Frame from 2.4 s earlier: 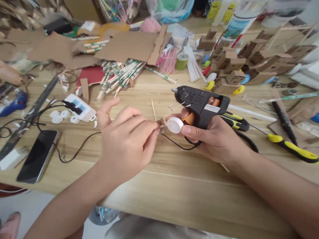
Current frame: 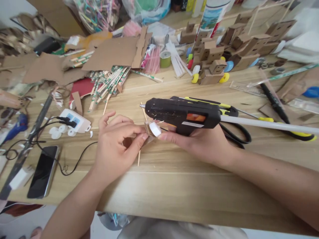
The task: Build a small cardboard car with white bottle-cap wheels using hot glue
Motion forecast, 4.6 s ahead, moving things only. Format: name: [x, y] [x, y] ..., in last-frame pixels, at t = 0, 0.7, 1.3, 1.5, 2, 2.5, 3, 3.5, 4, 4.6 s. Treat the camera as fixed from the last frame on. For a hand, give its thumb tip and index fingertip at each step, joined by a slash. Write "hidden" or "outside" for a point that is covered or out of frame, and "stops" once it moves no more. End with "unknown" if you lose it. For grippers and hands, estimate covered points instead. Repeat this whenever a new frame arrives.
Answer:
black hot glue gun: [182, 116] [180, 113] [189, 98] [184, 99] [177, 107] [176, 108] [178, 106] stops
white bottle cap: [155, 129] [154, 128] [145, 119] [137, 114] [137, 115] [137, 115] [137, 115] [136, 116] [134, 116] [132, 116]
cardboard car chassis with axle: [141, 134] [141, 133] [132, 124] [126, 121] [125, 121] [124, 121] [123, 121] [121, 121] [118, 123] [116, 123]
left hand: [139, 130]/[144, 137] [139, 129]/[143, 139] [134, 121]/[136, 129] [125, 116]/[128, 124] [125, 117]/[127, 127] [124, 117]/[128, 127] [126, 118]/[126, 127] [124, 118]/[123, 129] [124, 118]/[120, 130] [124, 117]/[120, 129]
right hand: [154, 135]/[158, 120] [151, 137]/[156, 118] [162, 114]/[163, 113] [170, 111]/[167, 127] [159, 117]/[163, 130] [156, 121]/[167, 132] [160, 117]/[174, 135] [166, 116]/[172, 136] [172, 116]/[167, 136] [170, 118]/[165, 135]

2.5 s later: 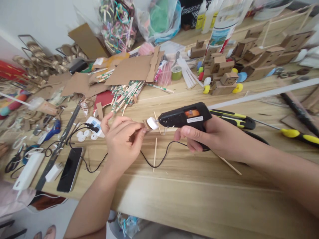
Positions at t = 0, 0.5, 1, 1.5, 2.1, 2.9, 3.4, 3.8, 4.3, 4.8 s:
cardboard car chassis with axle: [141, 128] [140, 129] [139, 129] [136, 130] stops
left hand: [141, 125]/[144, 134] [143, 126]/[143, 133] [141, 126]/[140, 135] [142, 126]/[138, 136] [142, 126]/[137, 136] [142, 126]/[138, 136] [143, 126]/[139, 135] [142, 126]/[139, 136] [144, 128]/[140, 136] [143, 127]/[138, 138]
right hand: [171, 129]/[180, 140] [175, 127]/[187, 143] [180, 126]/[185, 144] [185, 126]/[180, 143] [184, 128]/[178, 142] [181, 124]/[182, 145] [187, 128]/[182, 147] [185, 127]/[182, 148] [190, 125]/[178, 146] [185, 132]/[184, 149]

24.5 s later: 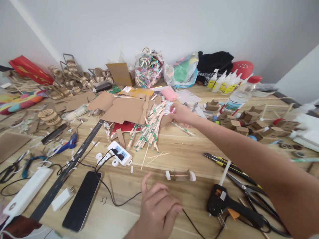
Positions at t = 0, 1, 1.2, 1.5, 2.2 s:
small cardboard piece: [166, 120] [180, 134] [182, 142] [179, 155] [180, 161]
left hand: [171, 197]/[180, 205] [174, 147]/[171, 148] [177, 153]/[173, 156] [169, 169]/[169, 158] [169, 179]/[172, 167]
right hand: [169, 116]/[166, 113] [196, 132]/[198, 110] [185, 150]/[187, 154] [185, 158]/[194, 166] [187, 164]/[197, 171]

